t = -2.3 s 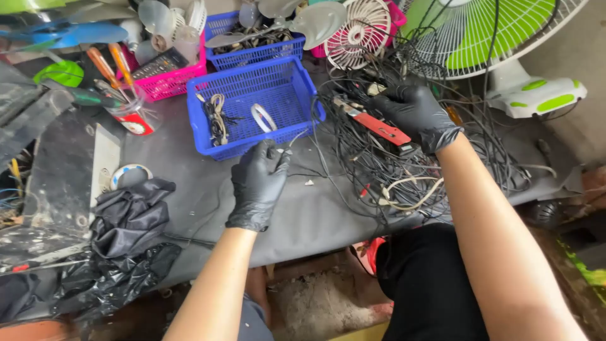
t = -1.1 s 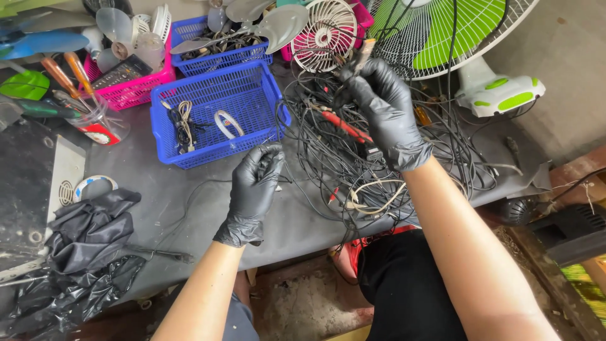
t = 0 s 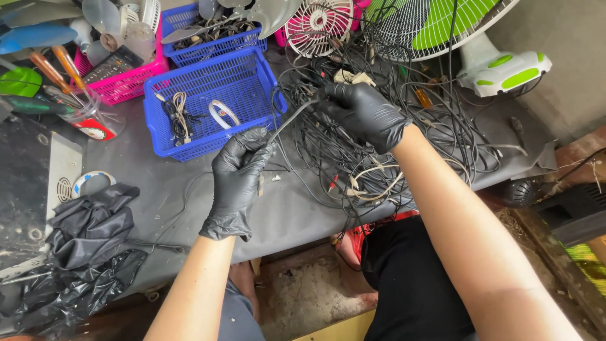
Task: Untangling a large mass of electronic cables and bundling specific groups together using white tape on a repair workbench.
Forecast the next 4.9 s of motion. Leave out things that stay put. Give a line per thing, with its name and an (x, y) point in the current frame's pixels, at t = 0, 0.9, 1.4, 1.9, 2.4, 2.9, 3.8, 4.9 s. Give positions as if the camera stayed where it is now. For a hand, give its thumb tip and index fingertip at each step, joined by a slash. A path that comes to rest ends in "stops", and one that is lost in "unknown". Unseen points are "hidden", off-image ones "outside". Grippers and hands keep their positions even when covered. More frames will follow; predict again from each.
gray flat USB cable: (292, 118) (262, 139) (274, 137) (297, 112) (296, 133) (274, 125) (310, 118) (300, 138)
left hand: (270, 148)/(265, 133) (254, 148)/(254, 143) (243, 151)/(247, 153) (243, 154)/(245, 155) (259, 158)/(261, 145) (301, 154)/(286, 135) (284, 146)/(283, 143) (275, 155)/(276, 149)
right hand: (315, 110)/(311, 103) (278, 144)/(273, 145) (296, 128)/(294, 125) (356, 54)/(347, 58) (322, 75)/(320, 79) (280, 129)/(277, 122) (336, 70)/(335, 68) (315, 126)/(315, 119)

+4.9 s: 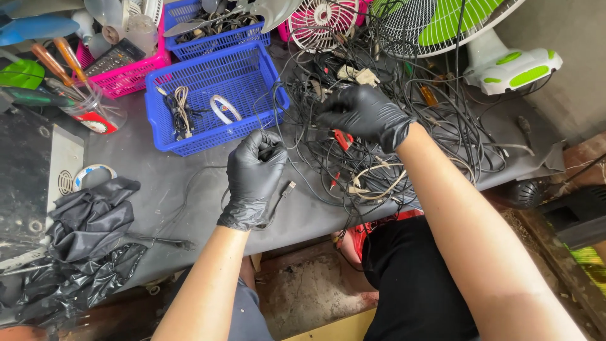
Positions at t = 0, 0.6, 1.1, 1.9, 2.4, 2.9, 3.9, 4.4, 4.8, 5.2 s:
gray flat USB cable: (303, 134) (308, 139) (322, 141) (303, 126) (279, 139) (270, 125) (261, 132) (265, 142) (270, 144) (269, 145)
left hand: (277, 151)/(278, 145) (283, 157)/(289, 147) (304, 156)/(304, 149) (258, 154)/(261, 150) (260, 153)/(259, 148) (261, 145)/(261, 140) (260, 145)/(263, 144) (267, 144)/(264, 133) (271, 144)/(266, 134) (272, 144)/(267, 134)
right hand: (318, 122)/(319, 115) (335, 94)/(334, 107) (329, 80)/(315, 89) (435, 10)/outside (326, 82)/(327, 39) (290, 97)/(292, 103) (272, 125)/(267, 120) (269, 126)/(265, 122) (273, 121)/(270, 119) (266, 124)/(263, 124)

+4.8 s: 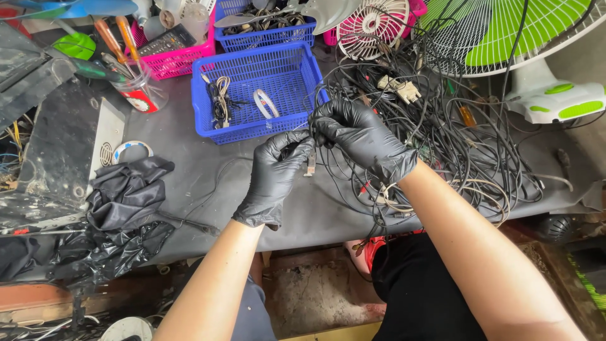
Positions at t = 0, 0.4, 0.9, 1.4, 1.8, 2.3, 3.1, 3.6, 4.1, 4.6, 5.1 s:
gray flat USB cable: (312, 144) (312, 145) (306, 150) (309, 150) (301, 134) (290, 138) (299, 142) (309, 145) (311, 147) (315, 150) (312, 156)
left hand: (311, 144)/(308, 134) (313, 145)/(310, 134) (310, 152)/(310, 147) (314, 151)/(314, 145) (303, 135)/(304, 126) (282, 123)/(287, 124) (293, 140)/(294, 145) (300, 149)/(309, 156) (306, 159)/(311, 158) (312, 165)/(313, 158) (304, 170)/(312, 165)
right hand: (320, 122)/(317, 120) (312, 124)/(310, 124) (294, 135)/(299, 129) (308, 132)/(306, 130) (313, 130)/(306, 127) (313, 144)/(315, 145) (313, 139)/(307, 133) (318, 137)/(305, 126) (315, 139)/(309, 132) (314, 143)/(311, 137) (310, 155)/(308, 150)

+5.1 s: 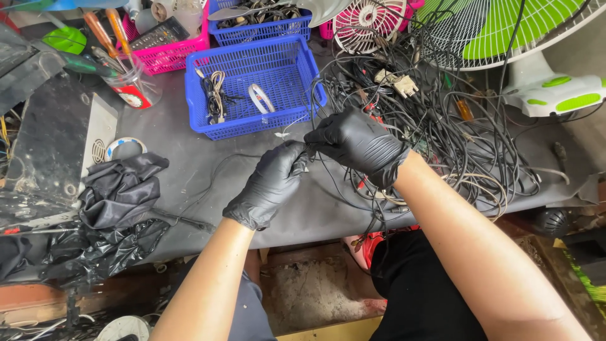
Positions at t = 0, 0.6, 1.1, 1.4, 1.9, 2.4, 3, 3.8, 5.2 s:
gray flat USB cable: (309, 150) (308, 140) (308, 131) (311, 135) (309, 132) (308, 133) (304, 132) (273, 144) (335, 130)
left hand: (301, 164)/(308, 160) (297, 160)/(299, 147) (297, 154)/(303, 130) (299, 151)/(303, 132) (297, 156)/(304, 126) (294, 149)/(302, 121) (295, 139)/(299, 124) (251, 119)/(253, 112) (289, 135)/(291, 135)
right hand: (306, 149)/(304, 143) (334, 138)/(329, 132) (325, 118)/(320, 114) (321, 138)/(318, 131) (314, 127)/(316, 135) (313, 132)/(312, 129) (308, 134)/(313, 128) (293, 150)/(289, 152) (423, 69)/(426, 92)

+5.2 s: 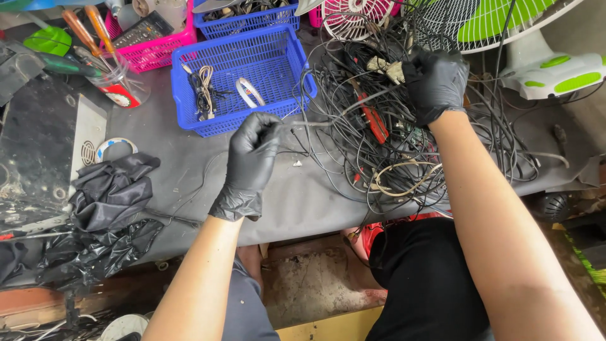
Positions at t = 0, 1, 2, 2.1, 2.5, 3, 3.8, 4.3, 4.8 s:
gray flat USB cable: (327, 122) (297, 133) (282, 121) (280, 120) (278, 124) (276, 127) (271, 129) (269, 132) (269, 143)
left hand: (278, 129)/(280, 129) (294, 143)/(298, 148) (285, 126)/(277, 119) (289, 127)/(279, 124) (274, 121)/(268, 106) (266, 117)/(266, 107) (258, 116)/(258, 106) (252, 116)/(257, 104) (252, 117)/(264, 114)
right hand: (416, 55)/(420, 79) (301, 121)/(296, 120) (292, 132)/(282, 116) (291, 135)/(278, 115) (286, 134)/(277, 116) (286, 139)/(271, 121) (280, 138)/(278, 134) (277, 150)/(275, 152) (267, 156)/(267, 145)

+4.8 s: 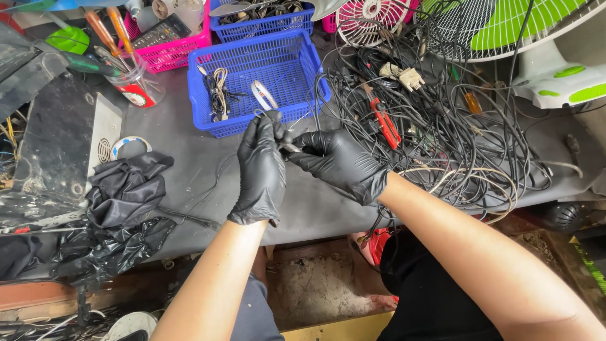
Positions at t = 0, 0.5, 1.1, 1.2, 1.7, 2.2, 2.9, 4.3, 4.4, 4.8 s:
gray flat USB cable: (284, 144) (281, 168) (309, 149) (310, 148) (305, 144) (304, 142) (293, 128) (277, 172) stops
left hand: (268, 119)/(280, 115) (277, 136)/(285, 130) (307, 149)/(307, 160) (305, 149)/(306, 158) (304, 154)/(304, 158) (307, 137)/(309, 138) (287, 140)/(284, 128) (239, 127)/(253, 147) (235, 122)/(248, 146) (255, 114)/(254, 146)
right hand: (282, 157)/(283, 147) (298, 175)/(301, 174) (319, 136)/(319, 135) (320, 137)/(319, 137) (314, 137)/(314, 136) (309, 126)/(316, 122) (300, 126)/(302, 126) (291, 181)/(288, 188) (289, 185)/(289, 190) (305, 178)/(301, 179)

